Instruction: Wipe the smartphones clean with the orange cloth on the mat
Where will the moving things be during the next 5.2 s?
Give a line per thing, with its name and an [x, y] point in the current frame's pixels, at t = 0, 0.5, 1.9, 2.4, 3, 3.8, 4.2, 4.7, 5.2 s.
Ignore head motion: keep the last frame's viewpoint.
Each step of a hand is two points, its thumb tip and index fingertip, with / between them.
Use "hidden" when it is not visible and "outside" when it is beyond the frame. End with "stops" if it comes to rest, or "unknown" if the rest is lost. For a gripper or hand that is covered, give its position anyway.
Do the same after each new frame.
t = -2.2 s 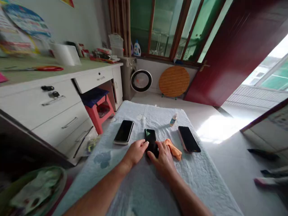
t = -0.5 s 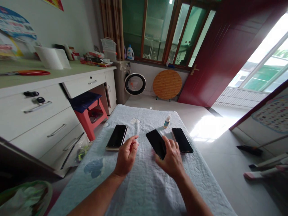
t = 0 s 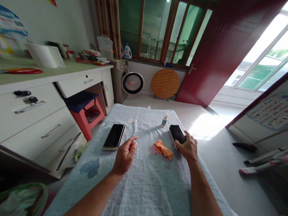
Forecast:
black smartphone with silver edge: [114, 136] [114, 136] [114, 136] [114, 136] [115, 136] [118, 136] [120, 137] [120, 135] [133, 136]
left hand: [136, 144]/[138, 138] [137, 144]/[138, 139] [137, 145]/[139, 140] [120, 135]/[113, 126] [120, 140]/[112, 131] [122, 142]/[116, 132] [119, 143]/[118, 133] [118, 141]/[119, 133] [127, 143]/[134, 134]
right hand: [177, 140]/[184, 131] [176, 140]/[184, 132] [175, 140]/[184, 134] [157, 144]/[157, 137] [156, 146]/[154, 142] stops

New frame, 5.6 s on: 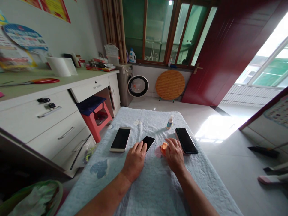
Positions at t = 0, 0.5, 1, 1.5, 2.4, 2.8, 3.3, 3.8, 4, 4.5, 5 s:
black smartphone with silver edge: [145, 146] [149, 150] stops
orange cloth: [165, 148] [164, 149] [155, 147] [153, 147] [150, 148] [149, 150] [148, 152] [148, 151] [150, 149] [150, 150] [152, 147]
left hand: [141, 152]/[147, 144] [151, 166]/[150, 152] [154, 166]/[152, 149] [152, 166]/[149, 147] [154, 167]/[152, 148] [147, 150]/[149, 151] [143, 148]/[146, 149] [141, 148]/[144, 147] [147, 151]/[148, 150] [151, 153]/[153, 150] [147, 153]/[149, 148]
right hand: [169, 146]/[164, 141] [163, 150]/[164, 148] [159, 147]/[158, 147] [155, 150]/[153, 150] [153, 150]/[151, 151] [155, 152]/[152, 147] [154, 153]/[151, 154] [153, 152]/[152, 144] [155, 149]/[154, 142] [151, 154]/[151, 147] [157, 148]/[153, 148]

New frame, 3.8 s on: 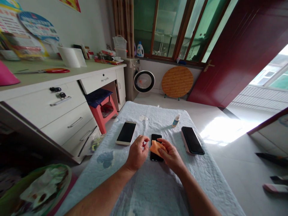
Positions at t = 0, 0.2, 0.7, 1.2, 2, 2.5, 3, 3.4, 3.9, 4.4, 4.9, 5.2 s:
orange cloth: [157, 148] [158, 146] [159, 148] [160, 144] [160, 146] [156, 153] [158, 140] [154, 135] [160, 135] [160, 137] [157, 155] [157, 145]
left hand: [146, 144]/[150, 143] [153, 148]/[154, 147] [156, 150]/[158, 147] [152, 149]/[154, 144] [158, 162]/[154, 142] stops
right hand: [159, 149]/[157, 141] [160, 147]/[160, 139] [157, 151]/[156, 143] [162, 146]/[158, 145] [163, 147]/[160, 141] [159, 154]/[156, 158] [161, 141]/[158, 141] [155, 134]/[153, 136] [162, 135]/[159, 136] [162, 137]/[159, 139] [159, 159]/[156, 160] [160, 145]/[156, 145]

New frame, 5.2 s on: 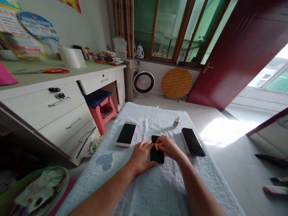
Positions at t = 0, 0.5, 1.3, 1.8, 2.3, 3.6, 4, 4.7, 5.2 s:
orange cloth: [157, 146] [154, 137] [161, 137] [154, 139] [154, 158] [158, 153] [160, 136] [156, 136] [162, 141]
left hand: [157, 165]/[155, 145] [157, 165]/[155, 145] [157, 165]/[156, 144] [156, 164]/[152, 135] [156, 164]/[153, 136] [157, 165]/[155, 145] stops
right hand: [160, 147]/[157, 147] [156, 137]/[152, 138] [163, 137]/[160, 138] [155, 139]/[152, 141] [157, 159]/[153, 164] [161, 154]/[158, 153] [162, 136]/[160, 136] [159, 136]/[156, 138] [166, 142]/[163, 142]

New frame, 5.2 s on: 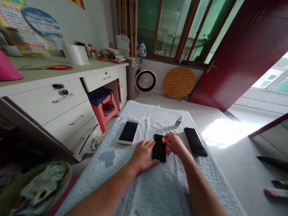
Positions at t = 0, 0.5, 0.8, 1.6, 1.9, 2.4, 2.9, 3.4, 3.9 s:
orange cloth: [164, 140] [163, 159] [162, 150] [156, 137] [154, 149] [160, 139] [159, 144] [164, 157] [154, 157]
left hand: [159, 163]/[157, 143] [158, 163]/[156, 143] [159, 163]/[157, 143] [159, 163]/[155, 135] [158, 162]/[152, 133] [158, 163]/[155, 138] [157, 163]/[155, 139] [156, 163]/[157, 143] [155, 161]/[156, 143]
right hand: [168, 140]/[164, 141] [165, 160]/[165, 160] [165, 150]/[163, 151] [157, 136]/[154, 139] [156, 148]/[153, 152] [163, 139]/[160, 140] [161, 144]/[158, 146] [168, 159]/[164, 158] [156, 156]/[153, 157]

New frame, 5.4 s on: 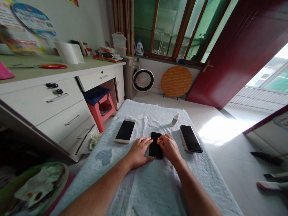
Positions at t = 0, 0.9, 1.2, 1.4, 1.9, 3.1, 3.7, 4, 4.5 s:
orange cloth: [159, 141] [157, 152] [162, 139] [163, 137] [163, 146] [162, 138] [162, 143] [164, 151] [162, 164]
left hand: [152, 160]/[154, 142] [152, 159]/[153, 141] [152, 160]/[154, 141] [152, 159]/[154, 141] [152, 159]/[154, 141] [157, 162]/[155, 143] stops
right hand: [162, 142]/[159, 143] [160, 152]/[157, 152] [164, 139]/[161, 139] [165, 138]/[161, 137] [164, 146]/[163, 150] [164, 138]/[161, 138] [163, 141]/[163, 147] [163, 150]/[167, 157] [165, 164]/[163, 167]

